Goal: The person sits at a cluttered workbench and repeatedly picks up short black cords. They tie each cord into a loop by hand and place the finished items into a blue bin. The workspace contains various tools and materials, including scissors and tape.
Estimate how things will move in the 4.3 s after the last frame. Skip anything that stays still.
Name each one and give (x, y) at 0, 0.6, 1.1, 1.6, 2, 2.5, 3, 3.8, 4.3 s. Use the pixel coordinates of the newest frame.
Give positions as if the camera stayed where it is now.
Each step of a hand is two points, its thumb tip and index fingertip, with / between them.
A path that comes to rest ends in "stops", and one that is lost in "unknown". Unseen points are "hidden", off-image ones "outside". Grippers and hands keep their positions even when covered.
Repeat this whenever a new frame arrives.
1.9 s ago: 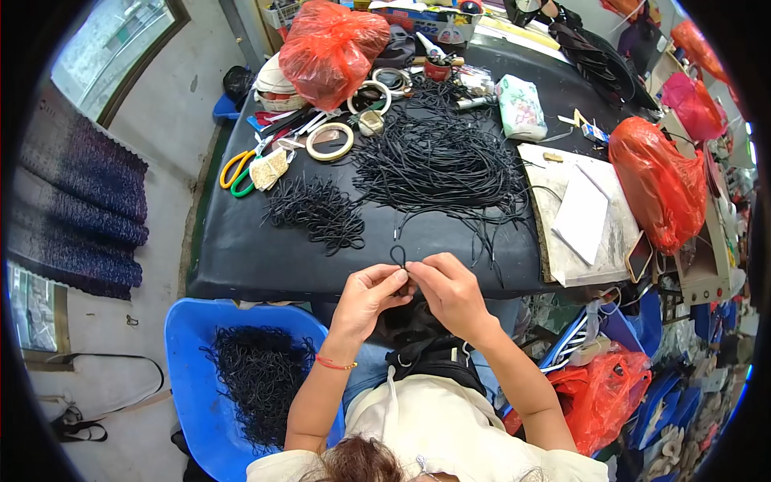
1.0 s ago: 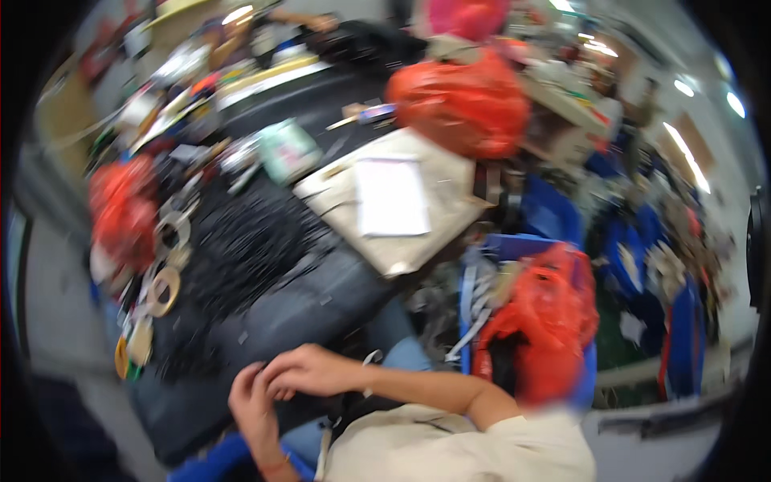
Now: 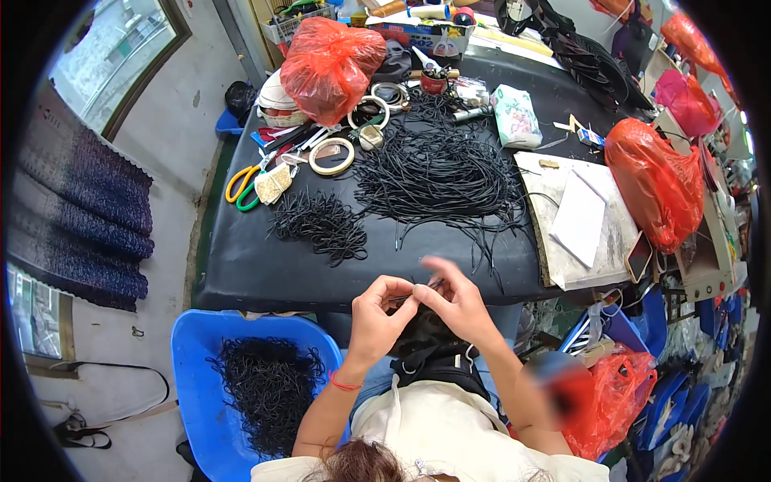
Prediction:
short black cord: (414, 293) (429, 302) (423, 302) (431, 286) (417, 286) (422, 297) (420, 277) hidden hidden
short black cord: hidden hidden hidden hidden hidden hidden hidden (450, 223) (439, 270)
left hand: (417, 296)/(409, 290) (424, 308)/(425, 300) (424, 310)/(428, 309) (418, 301)/(423, 291) (421, 284)/(431, 283) (428, 301)/(437, 306) (411, 283)/(413, 278) (421, 240)/(424, 223) (414, 286)/(421, 287)
right hand: (420, 289)/(426, 275) (431, 276)/(430, 281) (433, 280)/(433, 301) (445, 259)/(444, 285) (448, 261)/(440, 259) (433, 269)/(424, 287) (431, 282)/(428, 279) (467, 237)/(467, 225) (469, 265)/(467, 254)

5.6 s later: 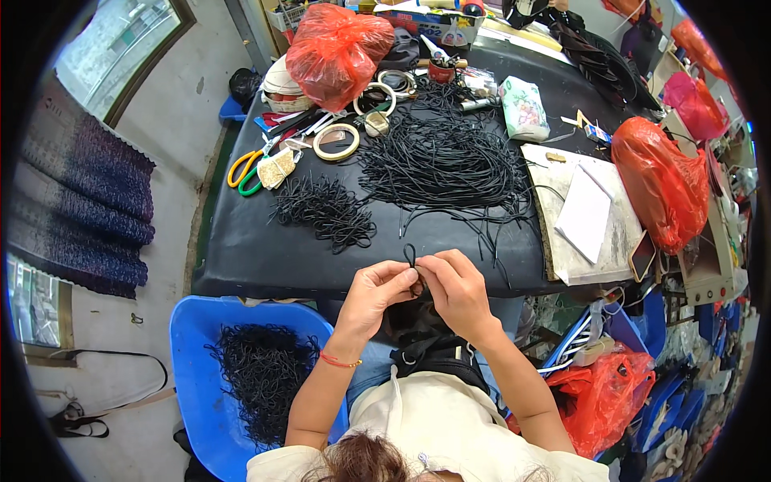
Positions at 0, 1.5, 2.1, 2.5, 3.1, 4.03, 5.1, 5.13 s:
short black cord: (412, 264) (425, 258) (430, 283) (439, 284) (422, 276) (417, 271) (433, 284) (434, 285)
left hand: (410, 271)/(417, 271) (414, 271)/(412, 265) (428, 291)/(424, 274) (436, 293)/(441, 292) (417, 274)/(422, 279) (420, 275)/(430, 280) (433, 290)/(439, 282) (433, 290)/(439, 282)
right hand: (425, 272)/(426, 265) (422, 270)/(429, 276) (434, 263)/(429, 265) (450, 247)/(446, 259) (430, 275)/(426, 275) (428, 263)/(420, 261) (440, 265)/(439, 268) (440, 264)/(440, 268)

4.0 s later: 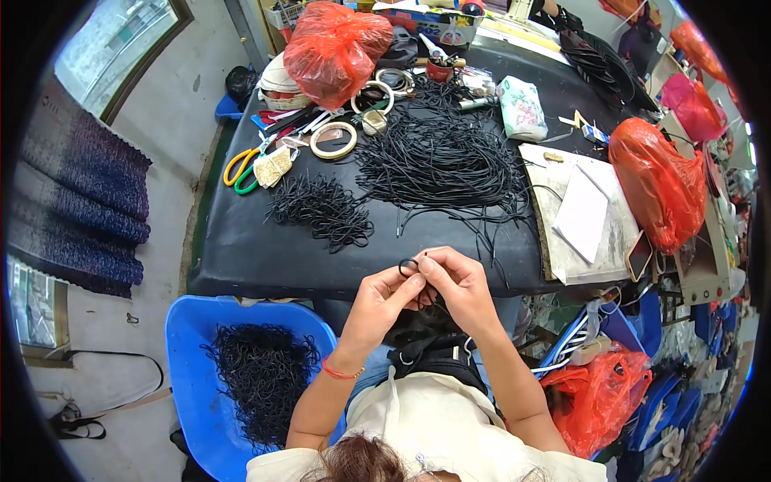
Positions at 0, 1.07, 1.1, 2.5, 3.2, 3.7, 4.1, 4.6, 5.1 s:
short black cord: (416, 271) (432, 285) (432, 285) hidden (384, 253) (405, 267) (405, 267) hidden hidden
short black cord: hidden hidden hidden (435, 252) (436, 303) (428, 232) (412, 242) (401, 234) (441, 260)
left hand: (418, 276)/(429, 280) (431, 290)/(437, 282) (431, 291)/(437, 283) (390, 285)/(389, 279) (361, 263)/(359, 257) (400, 273)/(402, 263) (399, 271)/(399, 263) (375, 247)/(370, 239) (417, 278)/(426, 273)
right hand: (427, 263)/(419, 261) (439, 265)/(437, 268) (439, 264)/(438, 268) (472, 250)/(475, 244) (436, 257)/(427, 260) (417, 268)/(413, 270) (416, 276)/(407, 269) (425, 262)/(418, 250) (468, 253)/(469, 244)

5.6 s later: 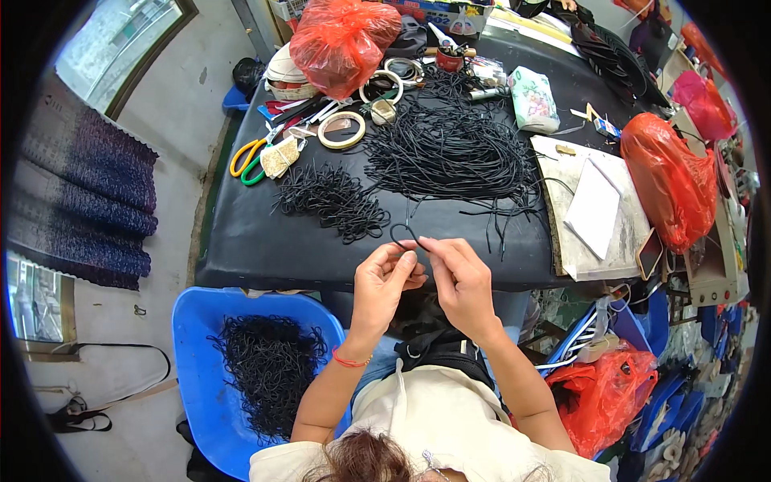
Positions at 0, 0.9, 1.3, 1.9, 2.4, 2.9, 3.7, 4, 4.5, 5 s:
short black cord: (406, 236) (418, 262) (439, 286) (431, 256) (428, 256) (437, 283) (440, 280) (435, 275) (433, 275) (423, 268)
left hand: (412, 253)/(418, 249) (413, 269)/(422, 271) (420, 287)/(427, 280) (418, 264)/(424, 253) (421, 268)/(414, 257) (428, 296)/(422, 262) (435, 289)/(436, 284) (433, 286)/(435, 286) (428, 287)/(432, 285) (414, 271)/(418, 273)
right hand: (435, 256)/(430, 243) (434, 269)/(433, 258) (457, 261)/(452, 253) (434, 285)/(425, 275) (427, 267)/(432, 268) (440, 254)/(438, 262) (442, 257)/(442, 271) (437, 266)/(438, 278) (442, 258)/(444, 274) (432, 273)/(425, 271)

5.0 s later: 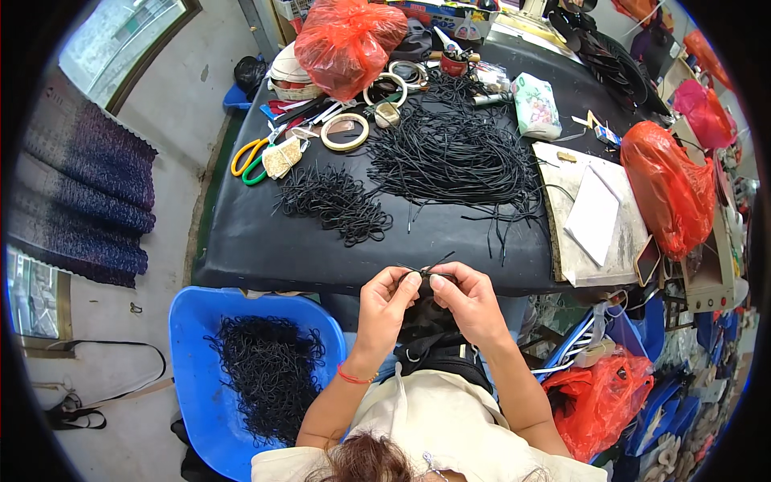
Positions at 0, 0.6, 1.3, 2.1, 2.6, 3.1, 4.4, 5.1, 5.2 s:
short black cord: (425, 272) (421, 270) (426, 261) (429, 272) (442, 282) (431, 271) hidden hidden hidden
short black cord: hidden hidden hidden hidden hidden hidden (407, 238) (412, 256) (411, 258)
left hand: (416, 276)/(420, 277) (427, 275)/(439, 278) (413, 265)/(421, 257) (419, 272)/(418, 270) (434, 285)/(432, 280) (428, 276)/(428, 280) (406, 255)/(414, 251) (408, 260)/(415, 263) (410, 265)/(418, 267)
right hand: (434, 277)/(427, 275) (430, 263)/(421, 261) (453, 255)/(435, 254) (443, 259)/(435, 269) (444, 258)/(446, 277) (437, 275)/(434, 274) (433, 252)/(431, 244) (428, 266)/(424, 256) (428, 268)/(424, 259)

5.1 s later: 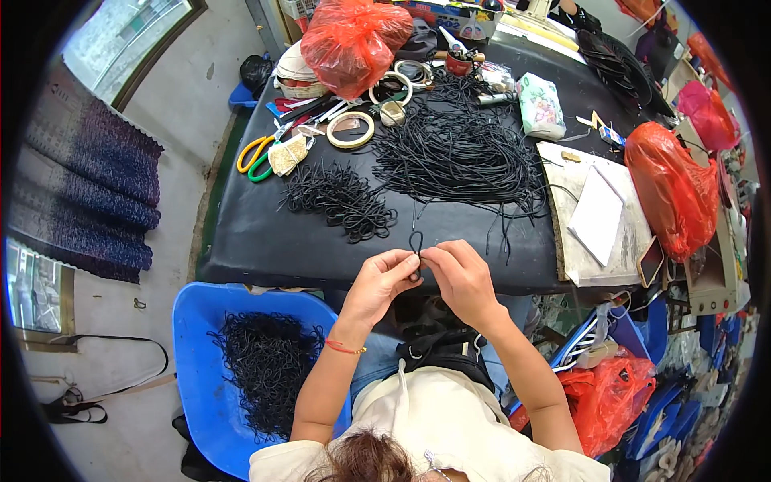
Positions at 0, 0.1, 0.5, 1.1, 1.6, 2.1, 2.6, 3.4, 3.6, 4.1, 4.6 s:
short black cord: (417, 253) (416, 255) (431, 275) (425, 259) (425, 275) (432, 283) (430, 281) (426, 277) (428, 273) (414, 265) (429, 279)
left hand: (413, 257)/(420, 260) (415, 262)/(423, 264) (423, 284)/(429, 280) (413, 266)/(415, 257) (427, 281)/(423, 271) (431, 289)/(430, 280) (431, 288)/(436, 288) (420, 276)/(423, 276) (420, 274)/(421, 277) (419, 265)/(430, 263) (431, 282)/(441, 287)
right hand: (433, 263)/(429, 253) (432, 265)/(429, 255) (444, 263)/(442, 256) (428, 277)/(426, 275) (429, 267)/(428, 267) (443, 252)/(439, 269) (438, 263)/(441, 281) (434, 275)/(431, 278) (435, 280)/(429, 280) (447, 263)/(448, 252) (444, 252)/(432, 270)

